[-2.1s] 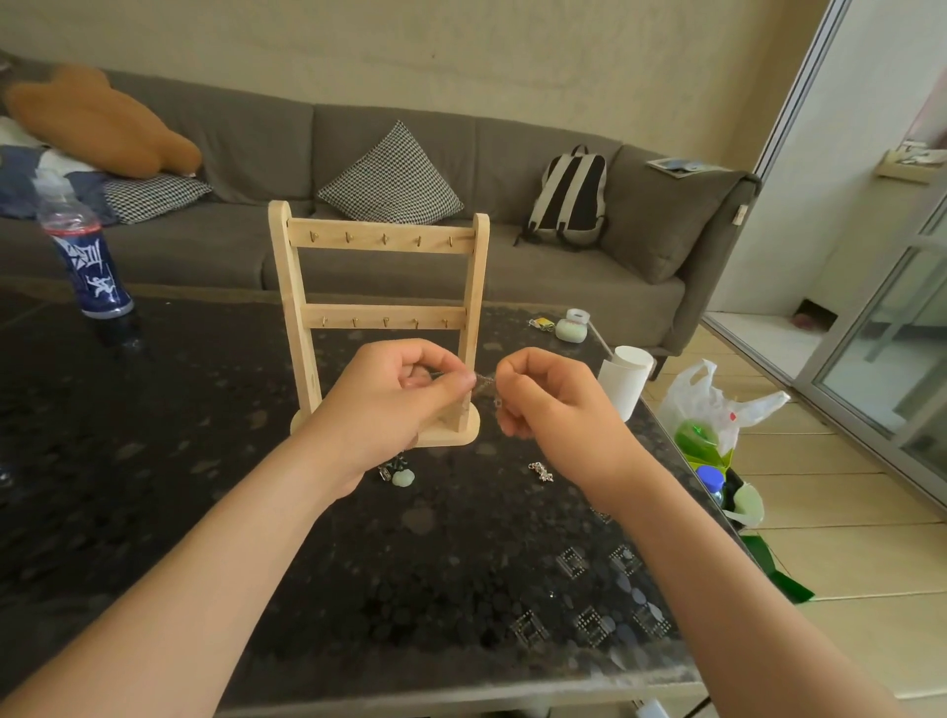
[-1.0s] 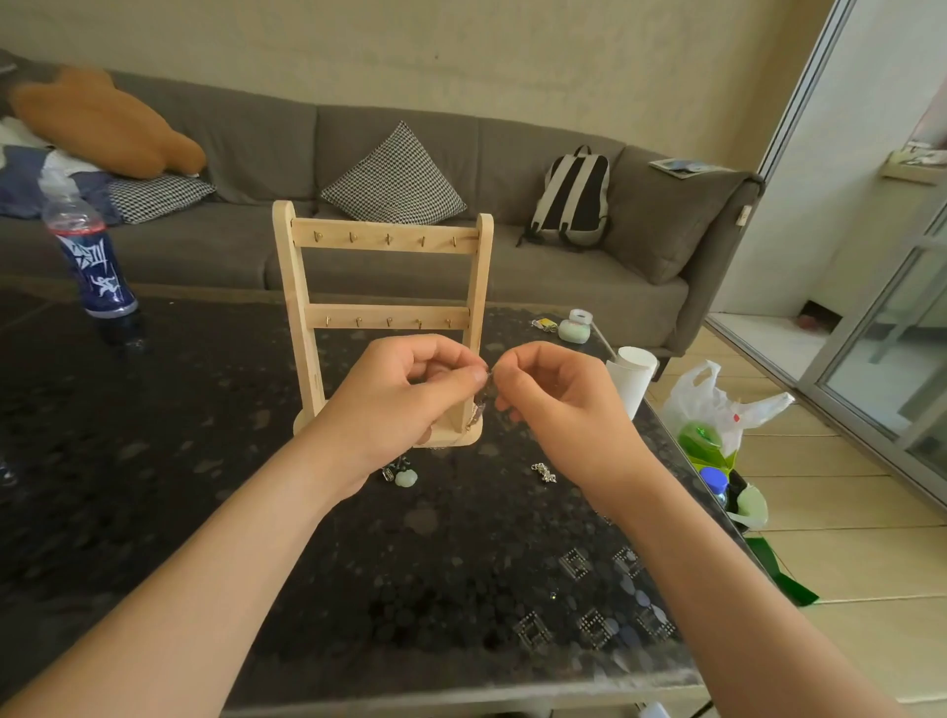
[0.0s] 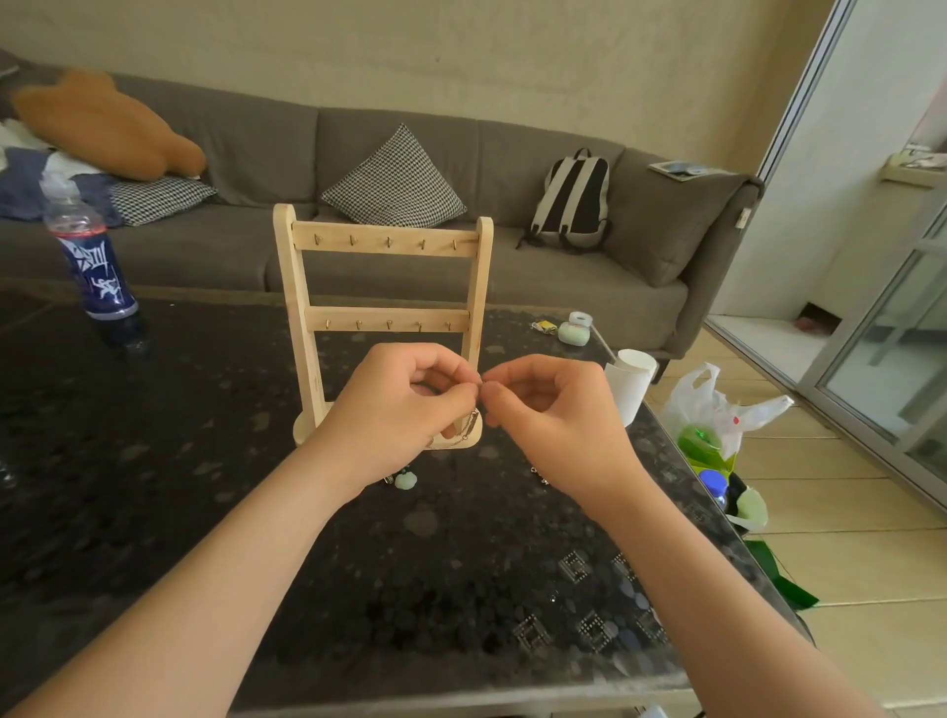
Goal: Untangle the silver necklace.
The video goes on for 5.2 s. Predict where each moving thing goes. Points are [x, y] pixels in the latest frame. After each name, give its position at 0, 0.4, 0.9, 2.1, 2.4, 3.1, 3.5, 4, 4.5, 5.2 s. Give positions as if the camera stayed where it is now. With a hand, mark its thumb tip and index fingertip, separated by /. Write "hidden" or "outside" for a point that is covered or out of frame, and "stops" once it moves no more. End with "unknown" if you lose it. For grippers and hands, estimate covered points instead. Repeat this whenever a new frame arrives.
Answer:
thin silver chain necklace: [475, 413] [479, 401] [474, 410] [475, 431] [476, 402] [474, 406] [474, 422] [485, 434] [479, 439] [486, 408]
left hand: [473, 387]/[483, 385] [475, 386]/[479, 387] [464, 377]/[472, 392] [477, 385]/[485, 399] [465, 370]/[475, 378] [467, 376]/[473, 373] [460, 367]/[472, 383] [472, 371]/[482, 381] [473, 377]/[489, 393] [478, 376]/[496, 364]
right hand: [494, 388]/[484, 383] [497, 394]/[480, 386] [505, 385]/[485, 374] [502, 387]/[492, 383] [499, 378]/[507, 370] [496, 393]/[481, 377] [492, 384]/[482, 377] [497, 380]/[482, 386] [498, 384]/[486, 391] [503, 381]/[493, 407]

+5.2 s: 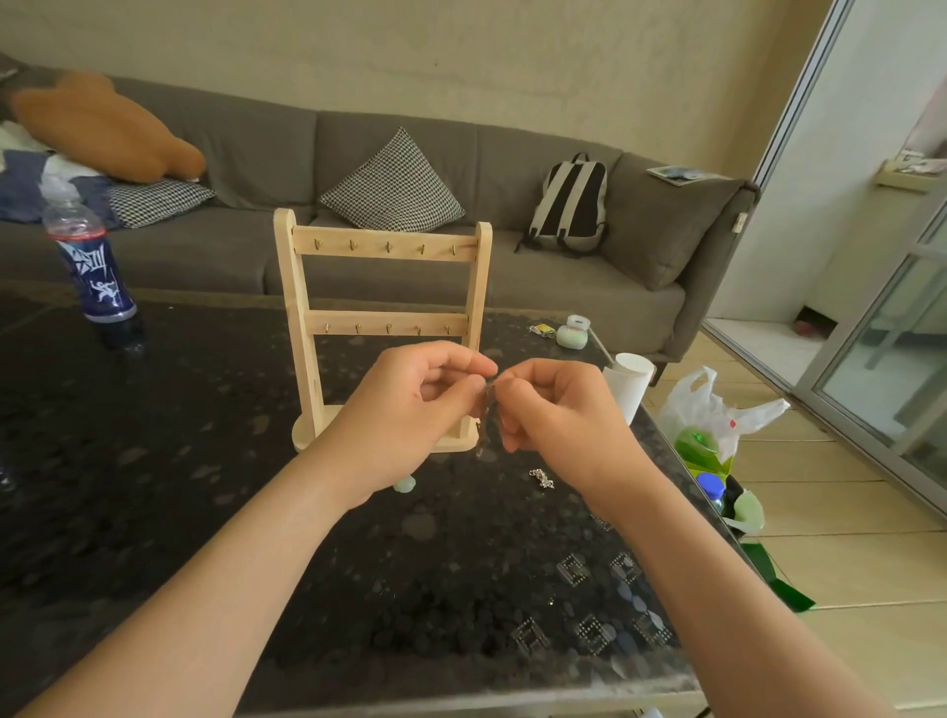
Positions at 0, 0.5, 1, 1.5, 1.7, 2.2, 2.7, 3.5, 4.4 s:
thin silver chain necklace: [485, 412] [480, 425] [478, 426] [476, 414] [490, 444] [478, 442] [476, 448] [495, 396] [509, 423]
left hand: [478, 380]/[495, 368] [478, 378]/[495, 378] [480, 385]/[489, 397] [474, 376]/[483, 386] [480, 388]/[489, 398] [474, 382]/[485, 404] [479, 398]/[490, 409] [460, 369]/[442, 363] [511, 389]/[523, 392]
right hand: [502, 385]/[492, 411] [500, 385]/[492, 414] [502, 386]/[494, 404] [495, 379]/[483, 404] [501, 377]/[483, 399] [492, 397]/[482, 414] [495, 405]/[487, 416] [525, 379]/[518, 402] [514, 377]/[504, 397]

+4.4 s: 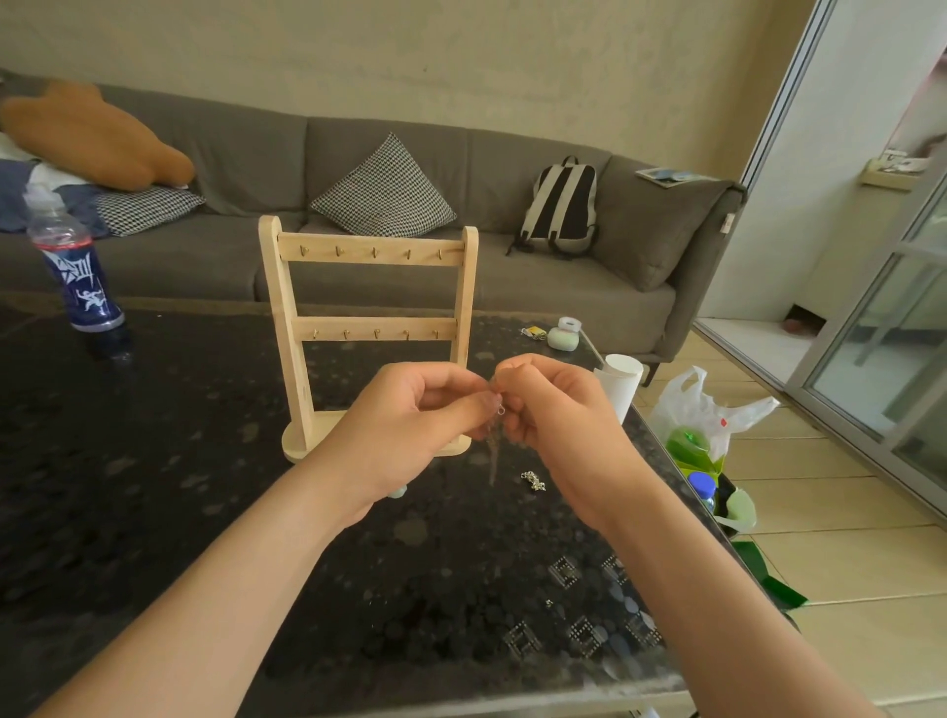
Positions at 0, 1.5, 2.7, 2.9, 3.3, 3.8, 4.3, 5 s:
thin silver chain necklace: [496, 426] [486, 416] [508, 442] [523, 451] [524, 449] [515, 438] [492, 458] [471, 445]
left hand: [497, 392]/[509, 395] [472, 386]/[482, 384] [509, 403]/[511, 396] [517, 405]/[521, 397] [515, 410]/[509, 431] [513, 401]/[519, 397] [499, 399]/[509, 399] [477, 376]/[504, 399]
right hand: [501, 380]/[491, 401] [495, 392]/[488, 398] [522, 406]/[519, 415] [532, 410]/[520, 427] [525, 417]/[510, 450] [538, 389]/[524, 400] [505, 396]/[495, 401] [501, 376]/[497, 368]

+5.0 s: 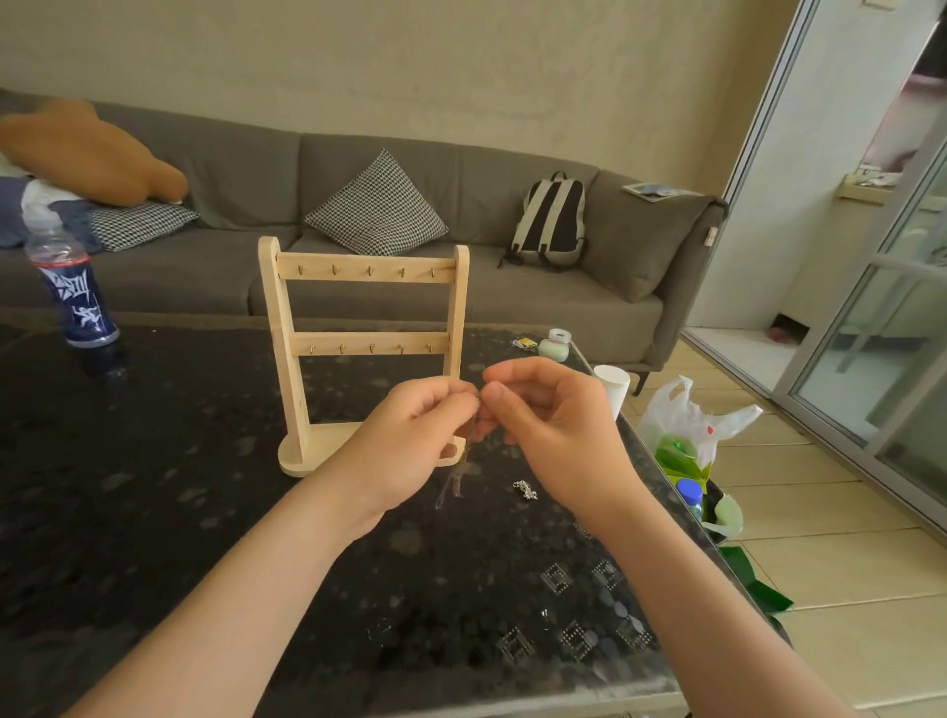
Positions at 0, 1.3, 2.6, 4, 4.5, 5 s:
thin silver chain necklace: [463, 456] [474, 458] [480, 454] [466, 490] [478, 426] [472, 457]
left hand: [469, 389]/[495, 411] [467, 425]/[487, 417] [471, 420]/[480, 414] [473, 434]/[467, 466] [476, 411]/[470, 411] [481, 418]/[482, 413]
right hand: [491, 389]/[487, 382] [502, 388]/[498, 384] [501, 406]/[502, 379] [476, 449]/[454, 400] [492, 413]/[484, 358] [491, 419]/[480, 363]

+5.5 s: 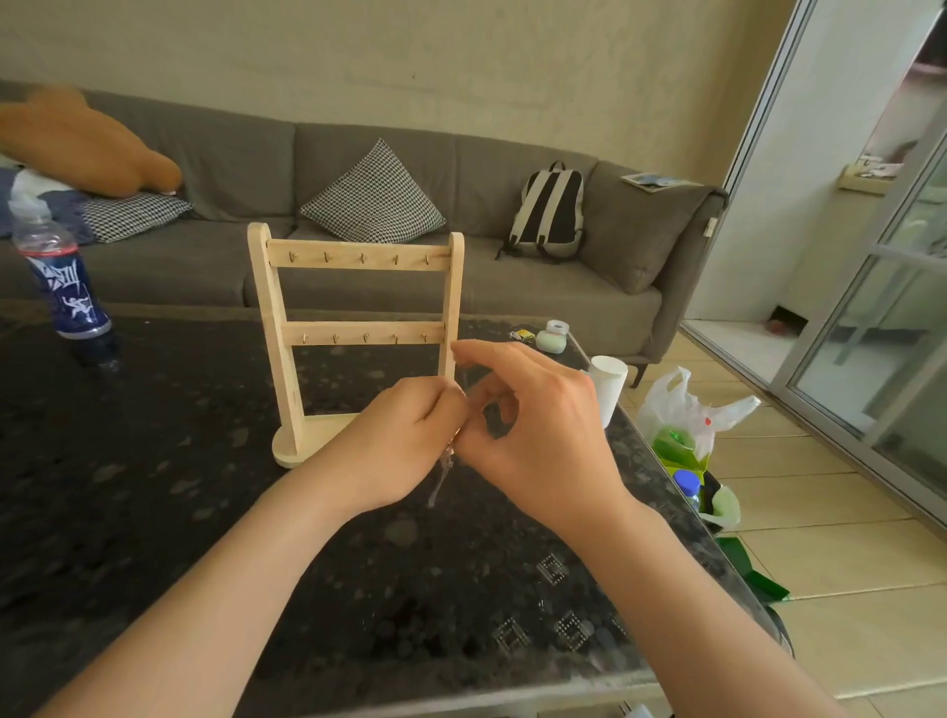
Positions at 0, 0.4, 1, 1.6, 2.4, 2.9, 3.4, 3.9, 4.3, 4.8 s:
thin silver chain necklace: [447, 456] [481, 430] [468, 433] [468, 435] [480, 413] [481, 415] [480, 427] [480, 423] [477, 428] [472, 433]
left hand: [461, 384]/[465, 436] [477, 394]/[486, 406] [470, 382]/[476, 378] [473, 388]/[483, 385] [476, 377]/[480, 374] [474, 374]/[479, 373] [477, 376]/[485, 369] [471, 370]/[478, 368] [462, 376]/[471, 372] [472, 387]/[497, 398]
right hand: [475, 416]/[460, 350] [492, 402]/[491, 348] [516, 366]/[521, 352] [514, 368]/[519, 351] [541, 374]/[534, 366] [519, 390]/[500, 393] [498, 383]/[476, 385] [503, 374]/[487, 396] [499, 384]/[489, 405] [489, 384]/[484, 388]

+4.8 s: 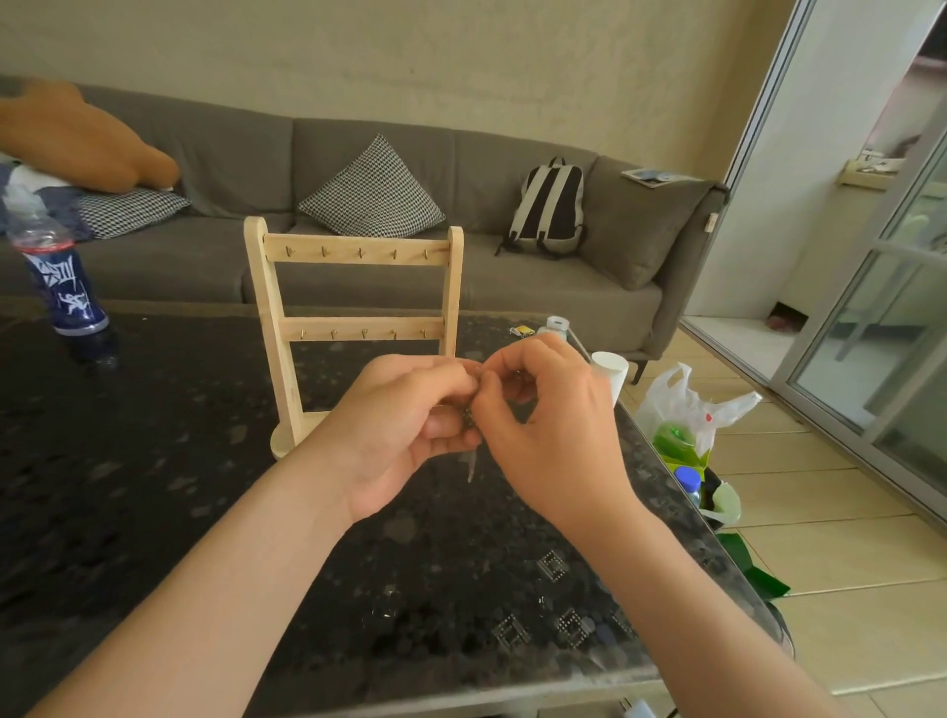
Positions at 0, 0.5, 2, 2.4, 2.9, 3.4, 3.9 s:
thin silver chain necklace: [472, 429] [476, 428] [474, 406] [485, 417] [493, 416] stops
left hand: [471, 383]/[497, 394] [480, 378]/[483, 376] [465, 382]/[478, 372] [473, 398]/[480, 389] [474, 393]/[485, 387] [487, 384]/[486, 384] [496, 385]/[498, 381]
right hand: [489, 380]/[484, 384] [490, 379]/[487, 389] [491, 381]/[470, 407] [485, 391]/[470, 414] [495, 404]/[475, 405] [488, 399]/[463, 398] [500, 392]/[477, 387]

